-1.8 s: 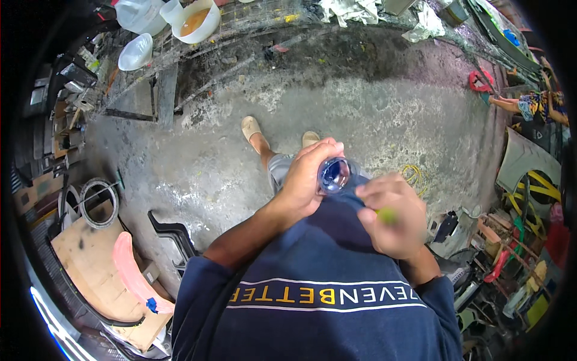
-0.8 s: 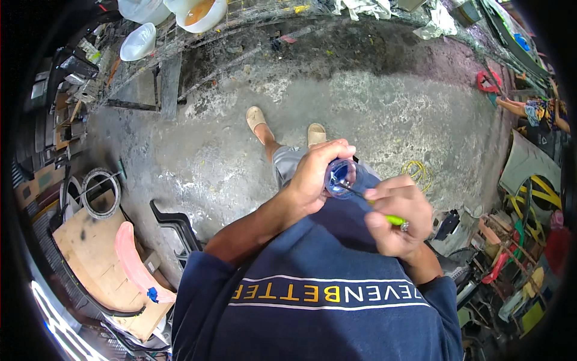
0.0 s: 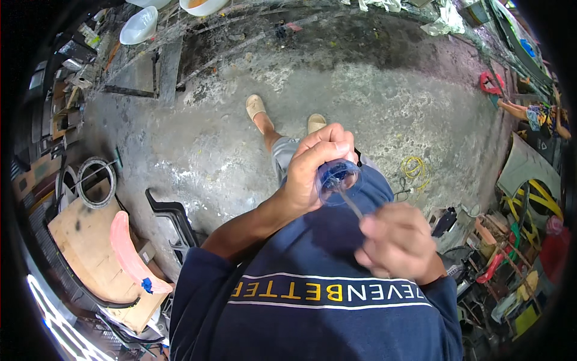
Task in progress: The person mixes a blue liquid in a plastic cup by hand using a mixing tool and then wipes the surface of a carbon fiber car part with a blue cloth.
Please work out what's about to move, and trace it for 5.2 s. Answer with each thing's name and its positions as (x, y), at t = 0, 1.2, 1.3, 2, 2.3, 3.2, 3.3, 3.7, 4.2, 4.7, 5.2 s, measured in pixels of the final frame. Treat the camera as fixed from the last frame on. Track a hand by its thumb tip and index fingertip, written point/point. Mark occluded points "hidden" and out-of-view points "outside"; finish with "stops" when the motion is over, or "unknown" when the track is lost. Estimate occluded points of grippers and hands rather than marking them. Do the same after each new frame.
clear plastic cup with blue cap base: (337, 181) (342, 164) (342, 166) (335, 171) (335, 174) (344, 159) (343, 164) (337, 171) (334, 178) (344, 172) (343, 169)
metal mixing tool with neon yellow handle: (364, 221) (380, 197) (389, 197) (357, 190) (359, 179) (380, 190) (377, 197) (369, 204) (367, 208) (378, 210) (374, 214)
left hand: (339, 142)/(339, 158) (334, 128)/(342, 137) (333, 129)/(341, 137) (329, 131)/(337, 147) (332, 137)/(337, 152) (330, 129)/(340, 135) (330, 131)/(340, 137) (324, 138)/(334, 146) (323, 143)/(334, 151) (334, 142)/(340, 150) (331, 141)/(345, 150)
right hand: (355, 243)/(371, 239) (375, 212)/(389, 204) (377, 213)/(392, 205) (352, 223)/(355, 211) (355, 215)/(361, 207) (367, 212)/(387, 201) (365, 215)/(384, 203) (355, 222)/(374, 213) (357, 232)/(374, 227) (363, 212)/(377, 205) (361, 222)/(375, 212)

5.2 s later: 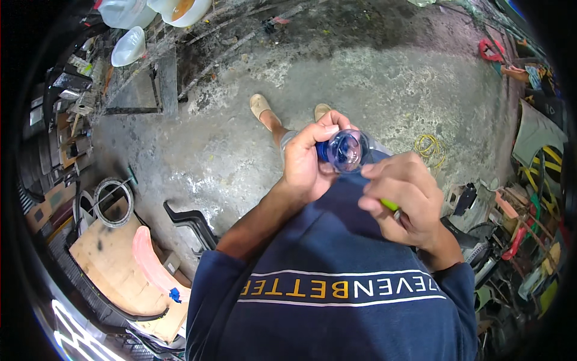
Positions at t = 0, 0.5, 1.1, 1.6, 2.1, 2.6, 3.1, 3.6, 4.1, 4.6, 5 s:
clear plastic cup with blue cap base: (344, 151) (336, 161) (345, 163) (282, 189) (259, 299) (267, 330) (256, 345) (264, 347) (280, 357) (277, 360) outside
metal mixing tool with neon yellow handle: (379, 193) (369, 189) (378, 194) (289, 228) (251, 322) (263, 347) (246, 356) (258, 358) outside stops
left hand: (327, 123)/(343, 130) (330, 121)/(337, 140) (335, 132)/(345, 143) (261, 181)/(276, 186) (246, 298)/(250, 297) (262, 330)/(263, 329) (256, 346)/(255, 345) (267, 348)/(266, 348) (282, 358)/(280, 358) (280, 360)/(278, 360) outside
right hand: (365, 204)/(379, 191) (365, 211)/(374, 201) (369, 216)/(378, 203) (288, 232)/(281, 221) (256, 321)/(250, 321) (264, 346)/(260, 347) (251, 356)/(248, 357) (259, 358)/(258, 359) outside outside outside

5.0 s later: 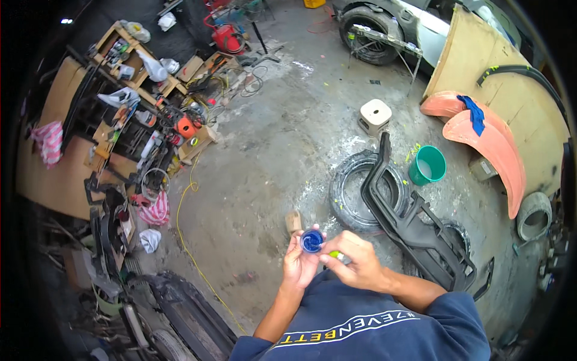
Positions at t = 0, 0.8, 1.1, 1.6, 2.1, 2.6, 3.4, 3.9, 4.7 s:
clear plastic cup with blue cap base: (312, 241) (285, 113) (300, 84) (324, 43) (348, 2) (389, 10) (438, 28) (424, 15) (404, 21)
metal mixing tool with neon yellow handle: (328, 251) (284, 101) (303, 68) (325, 48) (346, 3) hidden hidden (421, 10) (400, 15)
blue cloth: (474, 115) (474, 115) (474, 115) (474, 115) (474, 115) (474, 115) (472, 111) (467, 62) (301, 51)
left hand: (298, 242)/(302, 235) (288, 123)/(295, 109) (305, 92)/(307, 82) (330, 51)/(331, 46) (352, 8)/(352, 6) (370, 13)/(369, 12) (437, 27)/(437, 26) (423, 18)/(425, 18) (400, 25)/(406, 25)
right hand: (325, 259)/(327, 251) (284, 114)/(283, 102) (302, 76)/(304, 68) (322, 23)/(331, 19) outside outside (470, 121)/(473, 128) (463, 71)/(467, 77) (274, 55)/(273, 64)

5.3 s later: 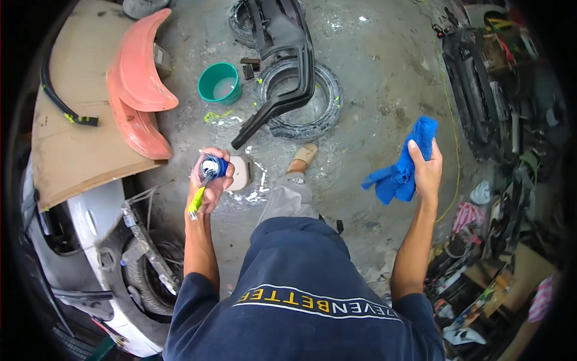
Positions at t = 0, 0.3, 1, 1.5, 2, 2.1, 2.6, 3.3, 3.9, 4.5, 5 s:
clear plastic cup with blue cap base: (210, 168) (244, 121) (294, 94) (292, 122) (294, 116) (296, 117) (298, 121) (301, 118) (298, 123) (302, 126) (304, 129)
metal mixing tool with neon yellow handle: (199, 193) (235, 143) (295, 104) (290, 125) (294, 117) (295, 117) (298, 121) (301, 117) (297, 121) (301, 125) (303, 127)
blue cloth: (402, 168) (389, 68) (317, 40) (310, 79) (311, 84) (311, 83) (313, 86) (316, 79) (308, 74) (312, 77) (310, 83)
left hand: (211, 194)/(218, 151) (248, 147)/(253, 116) (300, 93)/(288, 93) (290, 119)/(288, 123) (294, 114)/(290, 116) (297, 114)/(291, 117) (301, 117)/(291, 120) (303, 115)/(297, 118) (299, 120)/(296, 124) (304, 123)/(298, 128) (309, 125)/(298, 132)
right hand: (413, 143)/(415, 133) (396, 60)/(398, 55) (325, 44)/(312, 42) (311, 86)/(305, 90) (311, 85)/(306, 86) (310, 80)/(307, 81) (312, 86)/(306, 87) (311, 75)/(310, 73) (312, 79)/(307, 78) (310, 91)/(304, 90) (312, 86)/(306, 87)

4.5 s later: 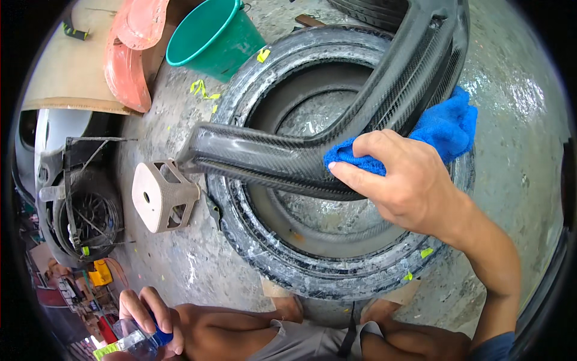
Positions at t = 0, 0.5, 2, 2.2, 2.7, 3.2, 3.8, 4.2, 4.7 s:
clear plastic cup with blue cap base: (141, 340) (141, 348) (145, 354) (141, 354) outside (143, 355) (150, 353) (144, 350) (147, 355)
metal mixing tool with neon yellow handle: (118, 346) (122, 354) (129, 360) (126, 360) outside (128, 360) (132, 357) (125, 353) (129, 359)
blue cloth: (415, 140) (399, 137) (396, 146) (393, 144) (418, 193) (411, 161) (426, 174) (396, 152) (388, 163)
left hand: (113, 358)/(143, 321) outside/(139, 328) outside/(141, 335) outside/(137, 334) outside/(138, 341) outside/(137, 334) outside/(147, 332) outside/(141, 326) outside/(147, 334)
right hand: (368, 184)/(348, 167) (388, 173)/(363, 158) (379, 167)/(368, 161) (376, 174)/(372, 161) (408, 146)/(392, 139) (394, 192)/(372, 163) (406, 137)/(383, 130) (377, 185)/(358, 174) (369, 196)/(353, 195)

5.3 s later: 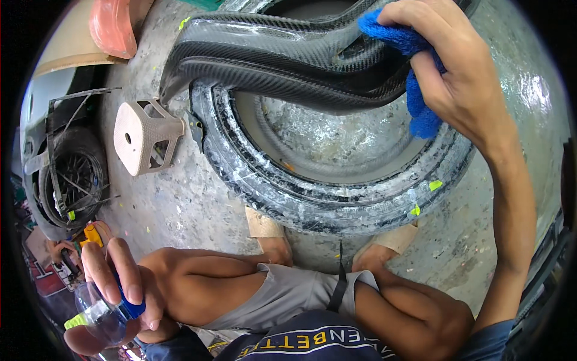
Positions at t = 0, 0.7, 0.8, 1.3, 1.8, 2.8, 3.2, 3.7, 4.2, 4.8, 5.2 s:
clear plastic cup with blue cap base: (107, 310) (105, 298) (104, 299) (104, 277) (106, 216) (210, 190) (203, 191) (195, 187) (190, 190) (176, 192) (176, 192)
metal mixing tool with neon yellow handle: (84, 319) (79, 301) (79, 303) (70, 292) (86, 242) (194, 199) (202, 189) (190, 184) (184, 184) (165, 181) (161, 186)
blue cloth: (415, 63) (396, 70) (396, 72) (392, 65) (439, 2) (134, 129) stops
left hand: (87, 341)/(109, 286) (74, 324)/(105, 272) (76, 326)/(106, 270) unknown
right hand: (427, 48)/(384, 23) (417, 74)/(363, 49) (418, 79)/(358, 52) (414, 64)/(366, 42) outside (194, 207)/(190, 200) (203, 193)/(205, 189) (191, 188)/(192, 184) (184, 188)/(186, 181) (169, 189)/(166, 175) (168, 191)/(161, 182)

